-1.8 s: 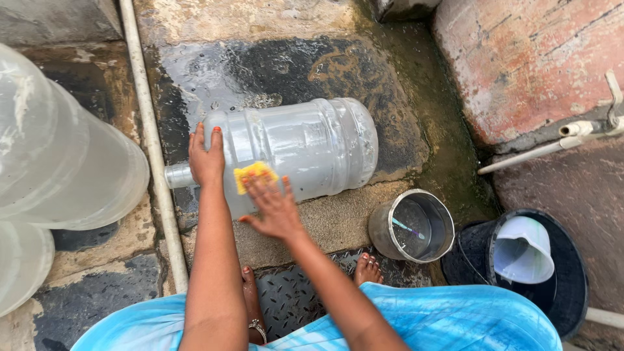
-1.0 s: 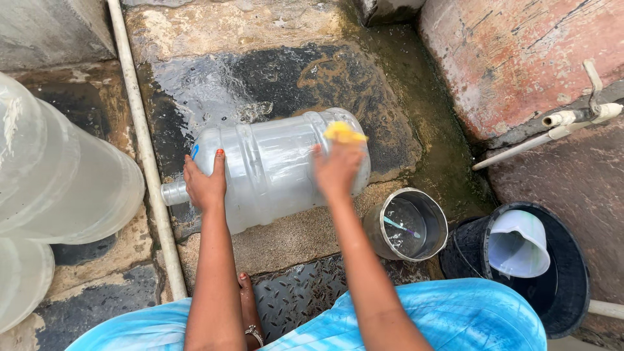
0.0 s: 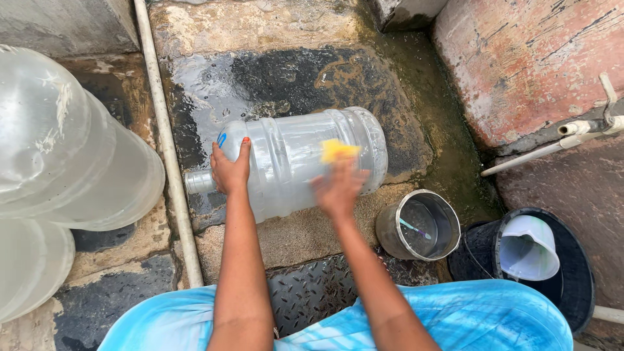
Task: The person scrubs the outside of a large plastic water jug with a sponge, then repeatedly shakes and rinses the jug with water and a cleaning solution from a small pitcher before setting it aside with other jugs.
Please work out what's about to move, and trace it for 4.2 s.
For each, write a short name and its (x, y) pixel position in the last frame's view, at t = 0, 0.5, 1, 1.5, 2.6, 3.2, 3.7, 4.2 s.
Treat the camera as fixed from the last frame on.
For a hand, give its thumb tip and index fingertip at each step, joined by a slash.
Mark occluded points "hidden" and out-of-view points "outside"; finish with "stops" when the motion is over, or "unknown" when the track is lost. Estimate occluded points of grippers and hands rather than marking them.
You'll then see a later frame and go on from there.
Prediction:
yellow sponge: (339, 153) (390, 156) (271, 169) (296, 167) (351, 145) (347, 161) (387, 158) (265, 179)
left hand: (249, 144)/(213, 144) (233, 151)/(210, 155) (248, 146)/(214, 151) (251, 142)/(217, 149) (232, 139)/(220, 142) (222, 136)/(210, 141) (232, 155)/(207, 159) (237, 146)/(208, 159)
right hand: (317, 178)/(339, 157) (373, 149)/(386, 163) (253, 198)/(267, 166) (278, 204)/(291, 172) (337, 163)/(348, 144) (326, 183)/(346, 161) (370, 152)/(381, 164) (255, 204)/(264, 179)

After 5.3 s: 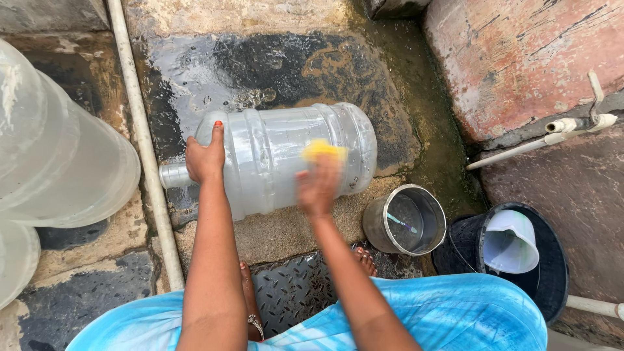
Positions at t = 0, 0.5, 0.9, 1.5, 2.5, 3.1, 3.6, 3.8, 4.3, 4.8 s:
large clear plastic water jug with blue US lettering: (281, 160) (276, 159) (282, 164) (280, 161) (278, 160) (272, 156) (274, 163) (275, 161) (277, 164) (271, 152)
yellow sponge: (324, 153) (365, 156) (377, 154) (253, 188) (328, 126) (347, 157) (371, 150) (361, 145) (343, 166) (303, 206)
left hand: (221, 125)/(191, 139) (207, 126)/(187, 127) (212, 162)/(187, 164) (222, 139)/(189, 153) (218, 133)/(187, 143) (203, 132)/(181, 134) (214, 150)/(179, 146) (218, 144)/(179, 142) (221, 139)/(184, 137) (174, 130)/(153, 143)
right hand: (300, 171)/(315, 153) (342, 167)/(365, 157) (359, 149)/(374, 157) (245, 212)/(243, 195) (313, 144)/(322, 126) (321, 174)/(343, 156) (363, 137)/(369, 144) (326, 154)/(346, 140) (319, 183)/(335, 162) (293, 226)/(297, 213)

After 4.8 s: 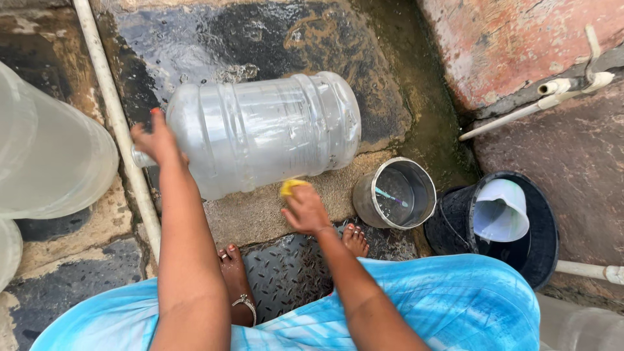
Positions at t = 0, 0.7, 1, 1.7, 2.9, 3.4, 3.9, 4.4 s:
large clear plastic water jug with blue US lettering: (259, 134) (273, 74) (284, 72) (310, 124) (302, 138) (339, 137) (278, 136) (271, 178)
yellow sponge: (293, 188) (325, 211) stops
left hand: (155, 114)/(135, 128) (59, 44)/(69, 29) outside outside outside outside (28, 78)/outside (70, 108)/(33, 71)
right hand: (283, 209)/(287, 195) (449, 118)/(398, 98) (520, 133)/(447, 93) (456, 169)/(443, 124) (549, 152)/(464, 107) (507, 161)/(479, 131) (417, 148)/(388, 129) (388, 166)/(352, 155)

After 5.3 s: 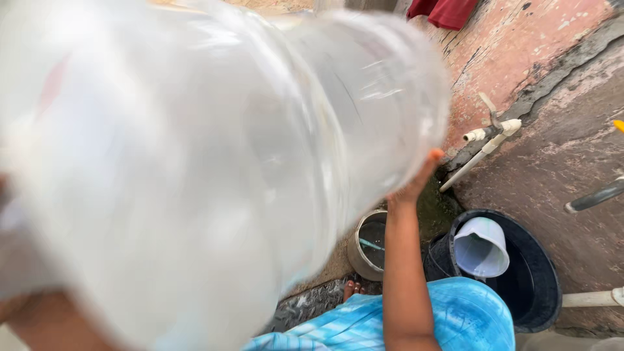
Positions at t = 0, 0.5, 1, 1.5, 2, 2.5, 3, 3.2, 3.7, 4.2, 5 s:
large clear plastic water jug with blue US lettering: (249, 146) (258, 158) (265, 208) (248, 157) (251, 157) (243, 142) (228, 180) (231, 171) (251, 159) (252, 169) (227, 164)
left hand: (67, 172)/(57, 148) (132, 159)/(117, 134) (178, 142)/(169, 132) (64, 140)/(63, 120) (70, 176)/(57, 162) (59, 179)/(38, 162) (83, 176)/(70, 151) (20, 200)/outside (102, 181)/(90, 161) (135, 170)/(125, 146) outside
right hand: (406, 151)/(393, 140) (380, 165)/(372, 160) (340, 201)/(326, 204) (374, 163)/(357, 158) (387, 161)/(375, 149) (379, 160)/(367, 150) (374, 173)/(343, 174) (412, 155)/(360, 146) (395, 164)/(386, 156) (364, 176)/(352, 172) (424, 153)/(375, 136)

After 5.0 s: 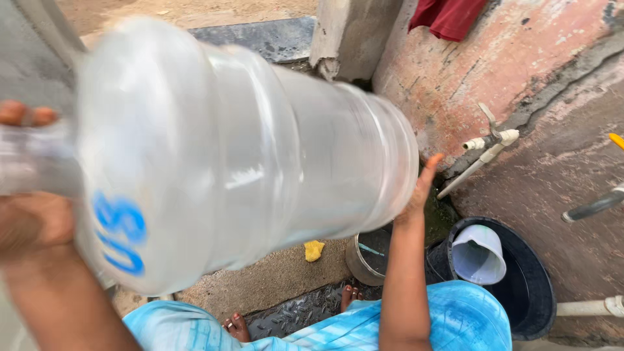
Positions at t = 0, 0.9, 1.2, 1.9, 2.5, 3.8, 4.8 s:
large clear plastic water jug with blue US lettering: (249, 158) (270, 181) (257, 137) (286, 98) (306, 196) (319, 88) (321, 102)
left hand: (7, 192)/outside (184, 126)/(171, 112) (97, 167)/(66, 140) (150, 140)/(166, 140) (178, 179)/(184, 200) (85, 114)/(99, 126) (107, 121)/(115, 128)
right hand: (441, 159)/(392, 139) (353, 180)/(342, 183) (420, 154)/(405, 141) (416, 108)/(444, 59) (393, 153)/(402, 170) (547, 112)/(537, 74) (480, 130)/(443, 114)

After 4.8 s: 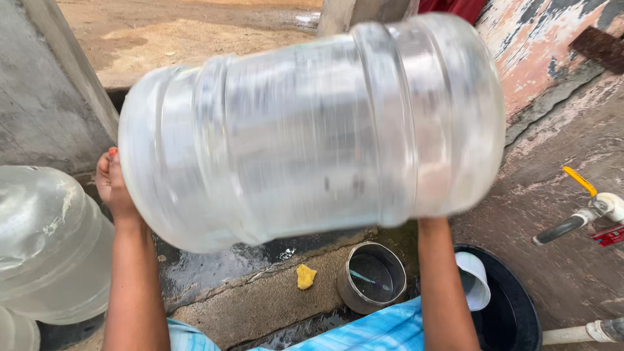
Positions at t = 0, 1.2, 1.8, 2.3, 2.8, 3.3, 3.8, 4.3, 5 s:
large clear plastic water jug with blue US lettering: (312, 137) (292, 158) (304, 116) (294, 210) (310, 133) (278, 221) (304, 137) (279, 227) (279, 210)
left hand: (118, 151)/(124, 157) (132, 162)/(149, 178) (105, 152)/(104, 142) (156, 167)/(173, 197) (142, 152)/(145, 155) (160, 179)/(159, 205) (99, 146)/(118, 145) (163, 186)/(160, 214) (178, 157)/(160, 158)
right hand: (449, 162)/(418, 148) (421, 163)/(404, 154) (474, 172)/(453, 133) (389, 175)/(385, 182) (442, 167)/(429, 145) (360, 193)/(362, 205) (454, 173)/(432, 140) (364, 193)/(362, 205) (367, 188)/(365, 187)

